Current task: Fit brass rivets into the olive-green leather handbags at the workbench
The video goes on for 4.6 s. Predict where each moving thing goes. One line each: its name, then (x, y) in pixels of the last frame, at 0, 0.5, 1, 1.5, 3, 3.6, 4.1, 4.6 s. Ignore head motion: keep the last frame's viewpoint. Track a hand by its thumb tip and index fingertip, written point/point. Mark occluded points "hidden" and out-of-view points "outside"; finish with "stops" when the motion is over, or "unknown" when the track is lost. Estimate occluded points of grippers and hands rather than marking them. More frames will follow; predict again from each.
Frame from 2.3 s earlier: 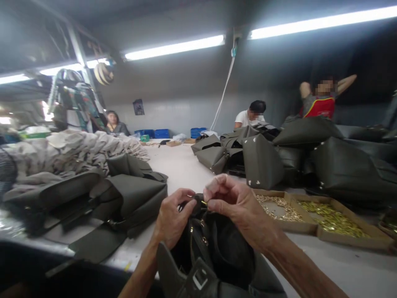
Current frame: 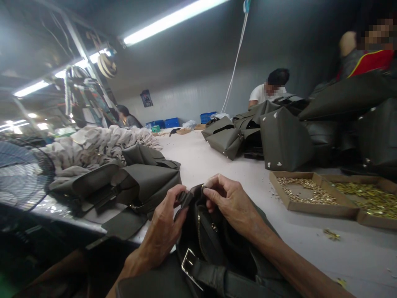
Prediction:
olive-green leather handbag: (208, 252) (207, 254) (207, 252) (202, 245) (206, 225) (215, 235) (204, 226) (202, 243)
left hand: (184, 206)/(186, 191) (181, 205)/(184, 189) (185, 193)/(186, 182) (186, 186)/(188, 182) (191, 190)/(194, 184) (201, 194)/(197, 184) (199, 179)/(205, 168) (198, 216)/(200, 227)
right hand: (204, 191)/(206, 193) (198, 191)/(199, 194) (200, 191)/(201, 194) (198, 197)/(195, 199) (200, 196)/(206, 198) (204, 193)/(209, 195) (222, 184)/(222, 165) (214, 217)/(213, 194)

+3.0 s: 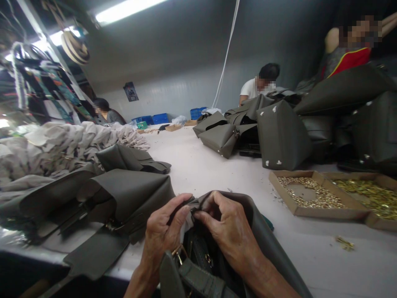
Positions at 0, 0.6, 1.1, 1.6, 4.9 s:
olive-green leather handbag: (208, 257) (219, 268) (206, 262) outside hidden
left hand: (185, 206)/(188, 196) (198, 211)/(192, 195) (196, 193)/(202, 176) (200, 276)/(203, 281) unknown
right hand: (197, 213)/(205, 216) (201, 207)/(208, 210) (230, 203)/(228, 175) (218, 246)/(215, 212) (317, 196)/(314, 198)

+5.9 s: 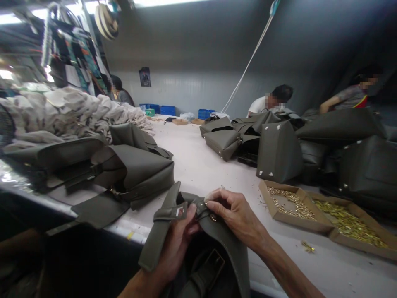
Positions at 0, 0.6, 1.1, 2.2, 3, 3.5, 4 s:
olive-green leather handbag: (205, 248) (202, 253) (202, 259) (212, 259) (210, 256) (202, 276) (197, 283)
brass rivet post: (202, 204) hidden hidden hidden hidden (195, 219) (192, 227)
left hand: (198, 203)/(195, 214) (200, 200)/(198, 214) (199, 204)/(200, 214) (205, 204)/(213, 208) (201, 203)/(208, 214) (192, 216)/(197, 226) (195, 225)/(195, 230)
right hand: (208, 202)/(206, 207) (203, 202)/(203, 207) (205, 206)/(206, 210) (203, 203)/(207, 208) (208, 200)/(206, 203) (200, 211)/(200, 214) (195, 219)/(195, 224)

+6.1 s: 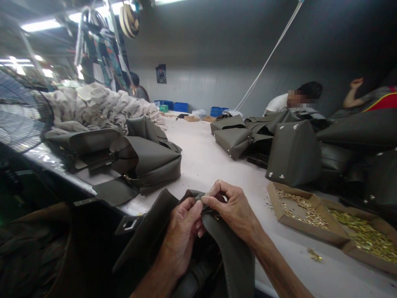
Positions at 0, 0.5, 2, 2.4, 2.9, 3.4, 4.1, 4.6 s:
olive-green leather handbag: (205, 252) (205, 250) (210, 270) (209, 270) (210, 269) (210, 264) (207, 254) (200, 252)
left hand: (203, 200)/(203, 210) (204, 200)/(203, 211) (208, 220)/(208, 224) (209, 219)/(212, 221) (209, 222)/(211, 228) (210, 219)/(211, 225) (207, 203)/(207, 219) (205, 199)/(209, 208)
right hand: (203, 196)/(211, 202) (207, 198)/(210, 204) (215, 209)/(219, 215) (219, 213)/(223, 220) (218, 213)/(221, 220) (217, 211)/(221, 219) (213, 197)/(216, 206) (209, 194)/(211, 202)

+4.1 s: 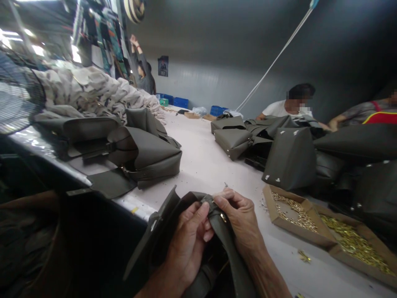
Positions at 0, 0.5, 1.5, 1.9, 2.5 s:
left hand: (209, 202)/(208, 217) (208, 197)/(211, 207) (215, 199)/(213, 209) stops

